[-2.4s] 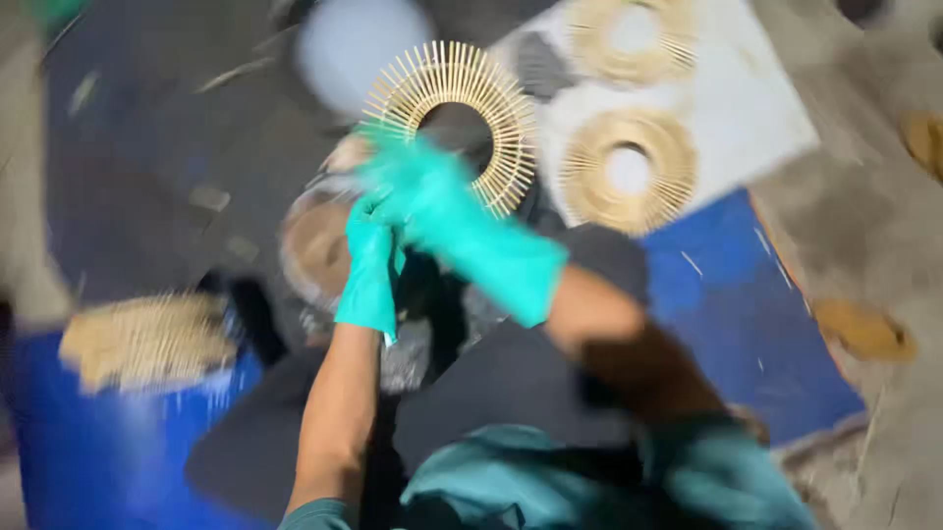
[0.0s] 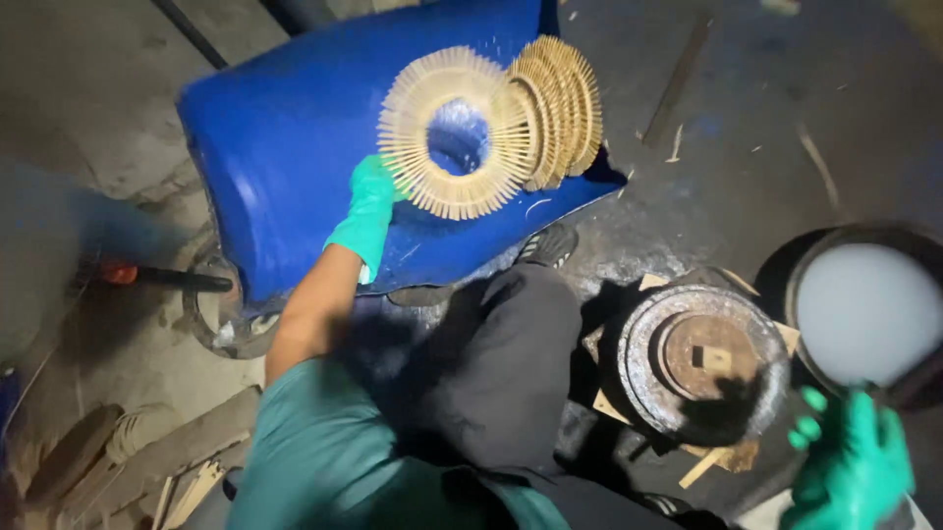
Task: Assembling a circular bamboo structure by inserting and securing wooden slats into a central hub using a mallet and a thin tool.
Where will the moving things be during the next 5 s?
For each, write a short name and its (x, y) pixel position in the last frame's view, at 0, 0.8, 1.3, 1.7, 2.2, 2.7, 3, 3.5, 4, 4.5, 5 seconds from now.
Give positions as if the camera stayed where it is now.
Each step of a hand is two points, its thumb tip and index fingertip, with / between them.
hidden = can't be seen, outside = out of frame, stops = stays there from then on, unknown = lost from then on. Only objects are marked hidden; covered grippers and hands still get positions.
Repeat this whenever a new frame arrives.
spoked bamboo ring: (458, 134) (850, 345) (791, 380) (764, 357) (808, 336) (809, 335) (808, 339) (798, 340) (806, 364) (706, 331) (710, 322)
long flat dark metal tool: hidden (853, 485) (904, 517) (909, 510) (886, 484) (884, 484) (884, 483) (878, 477) (866, 467) (804, 405) (803, 389)
left hand: (390, 158)/(400, 154) (697, 295)/(713, 273) (785, 249)/(793, 211) (755, 225)/(750, 218) (711, 223)/(706, 216) (704, 228)/(700, 222) (704, 237)/(705, 231) (702, 258)/(701, 255) (708, 353)/(737, 355) (618, 307)/(612, 258) (633, 303)/(636, 272)
right hand: (860, 406)/(857, 397) (892, 446)/(880, 438) (901, 479)/(896, 470) (922, 469)/(913, 464) (874, 443)/(872, 437) (874, 443)/(878, 439) (876, 447)/(875, 442) (870, 440)/(869, 439) (934, 456)/(861, 421) (777, 384)/(782, 388) (764, 365)/(777, 372)

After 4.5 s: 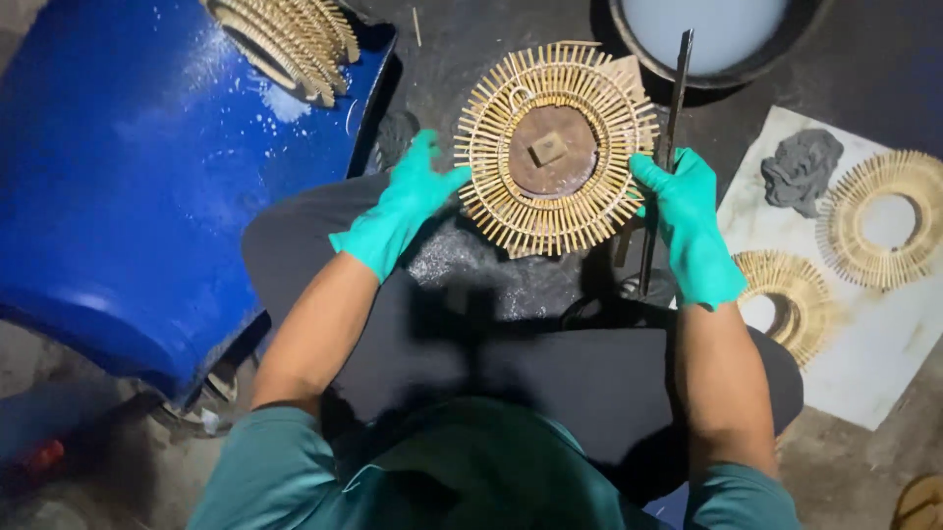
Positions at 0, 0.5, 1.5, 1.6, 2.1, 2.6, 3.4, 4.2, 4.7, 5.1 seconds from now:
spoked bamboo ring: (554, 149) (550, 139) (535, 148) (537, 151) (548, 151) (550, 157) (550, 154) (546, 149) stops
long flat dark metal tool: (666, 162) (659, 148) (661, 166) (644, 170) (648, 161) (653, 165) (691, 285) (600, 293) (620, 306) (635, 300)
left hand: (471, 178)/(439, 134) (475, 167)/(463, 134) (533, 203)/(538, 138) (535, 207)/(542, 141) (540, 205)/(570, 129) (539, 211)/(589, 137) (544, 196)/(541, 125) (548, 187)/(534, 127) (547, 183)/(539, 117) (538, 181)/(546, 123)
right hand: (634, 158)/(644, 158) (615, 148)/(634, 146) (633, 150)/(659, 170) (619, 152)/(653, 164) (606, 168)/(653, 166) (609, 166)/(631, 160) (723, 245)/(711, 226) (617, 261)/(605, 245) (636, 280)/(623, 261) (649, 279)/(637, 258)

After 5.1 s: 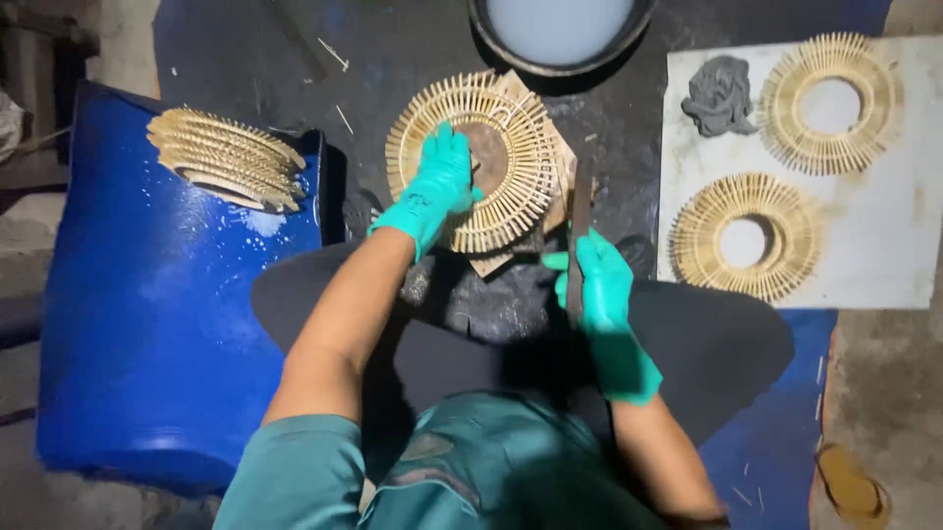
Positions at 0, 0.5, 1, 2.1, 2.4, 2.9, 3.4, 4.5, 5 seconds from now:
long flat dark metal tool: (578, 265) (577, 255) (552, 252) (572, 273) (571, 272) (550, 269) (556, 272) (547, 260) (565, 274)
right hand: (579, 242)/(568, 227) (580, 237)/(569, 219) (551, 222)/(539, 220) (584, 240)/(573, 227) (578, 243)/(563, 232) (551, 232)/(536, 226) (553, 226)/(540, 224) (548, 225)/(534, 221) (574, 245)/(561, 238)

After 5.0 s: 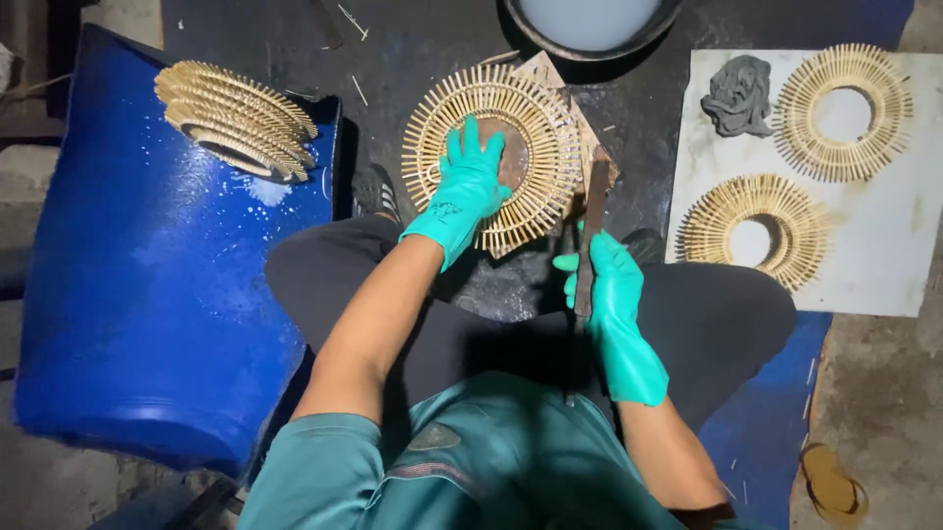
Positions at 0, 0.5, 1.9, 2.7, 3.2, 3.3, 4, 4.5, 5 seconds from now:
spoked bamboo ring: (491, 156) (488, 154) (490, 140) (496, 134) (498, 144) (495, 143) (494, 157) (489, 155) (494, 166)
long flat dark metal tool: (586, 269) (613, 250) (669, 259) (630, 277) (611, 281) (605, 294) (599, 282) stops
round wooden hub disc: (491, 158) (489, 153) (492, 141) (495, 136) (497, 143) (492, 143) (492, 157) (489, 155) (493, 166)
left hand: (506, 197)/(500, 137) (507, 186)/(475, 120) (502, 178)/(489, 113) (504, 173)/(507, 118) (501, 176)/(514, 132) (510, 173)/(500, 118) (509, 192)/(508, 132) (503, 197)/(509, 150) (497, 175)/(479, 130)
right hand: (598, 241)/(583, 233) (648, 209)/(638, 187) (578, 220)/(572, 205) (610, 229)/(610, 203) (597, 243)/(592, 224) (595, 245)/(592, 225) (596, 239)/(590, 218) (591, 241)/(583, 222) (611, 222)/(611, 202)

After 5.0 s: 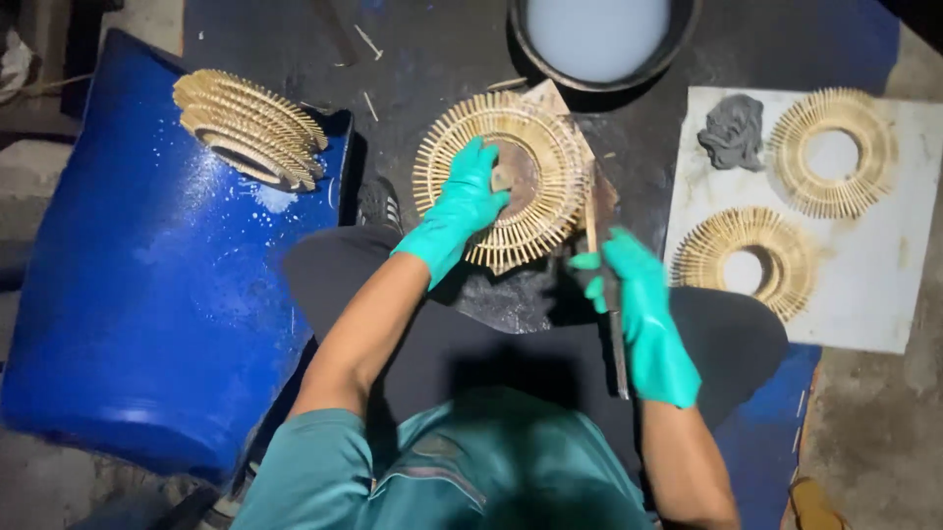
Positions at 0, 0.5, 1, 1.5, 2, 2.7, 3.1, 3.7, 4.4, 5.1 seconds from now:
spoked bamboo ring: (501, 180) (519, 192) (497, 201) (500, 207) (508, 198) (514, 184) (515, 184) (508, 193) (509, 193) (508, 172)
long flat dark metal tool: (613, 294) (615, 198) (564, 217) stops
round wooden hub disc: (500, 180) (514, 198) (500, 207) (500, 211) (507, 203) (510, 188) (513, 191) (505, 200) (512, 200) (509, 178)
left hand: (503, 189)/(488, 144) (452, 182)/(455, 165) (465, 193)/(473, 174) (458, 190)/(456, 177) (474, 213)/(470, 157) (469, 175)/(472, 146) (480, 164)/(508, 133) (469, 176)/(478, 152) (475, 180)/(485, 155) (481, 213)/(468, 156)
right hand: (615, 238)/(614, 220) (613, 209)/(633, 173) (503, 149)/(521, 152) (543, 118)/(553, 122) (529, 165)/(556, 179) (622, 82)/(626, 111) (558, 169)/(579, 198) (579, 130)/(597, 151) (538, 147)/(565, 153) (547, 151)/(566, 179)

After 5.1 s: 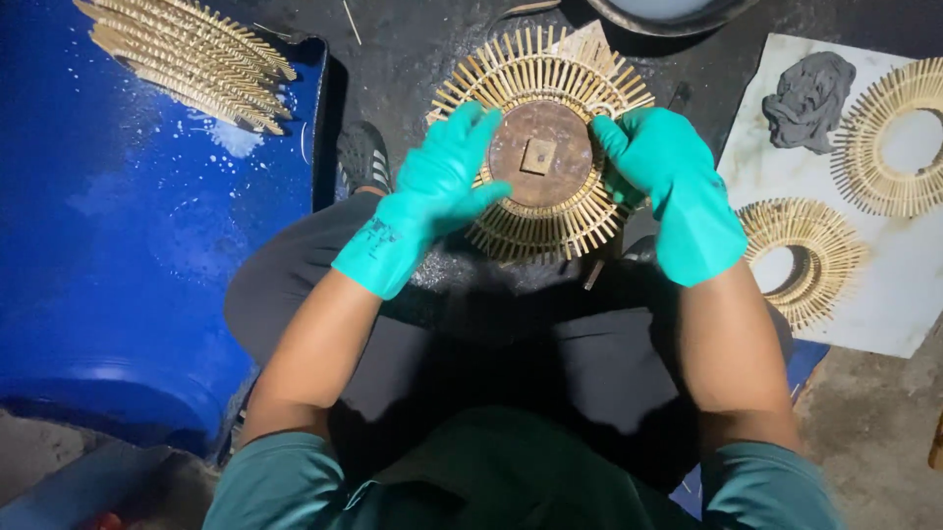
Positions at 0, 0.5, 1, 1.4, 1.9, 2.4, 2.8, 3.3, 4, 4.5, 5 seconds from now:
spoked bamboo ring: (541, 146) (550, 136) (538, 142) (533, 136) (526, 21) (514, 119) (509, 125) (506, 125) (522, 145) (530, 144) (540, 158)
round wooden hub disc: (541, 155) (549, 144) (540, 150) (530, 138) (519, 131) (510, 125) (511, 128) (503, 127) (518, 148) (538, 164) (539, 164)
left hand: (501, 192)/(491, 116) (516, 212)/(500, 166) (510, 190)/(499, 135) (508, 247)/(547, 205) (373, 63)/outside (421, 134)/(414, 105) (506, 173)/(506, 86) (496, 189)/(540, 92) (514, 154)/(519, 123) (342, 99)/(422, 91) (461, 132)/(440, 114)
right hand: (595, 126)/(611, 162) (600, 119)/(619, 133) (693, 74)/(696, 117) (706, 87)/(711, 120) (718, 94)/(727, 29) (589, 120)/(591, 116) (586, 120)/(593, 126) (590, 132)/(615, 164) (680, 87)/(686, 107) (668, 92)/(632, 102) (656, 125)/(649, 138)

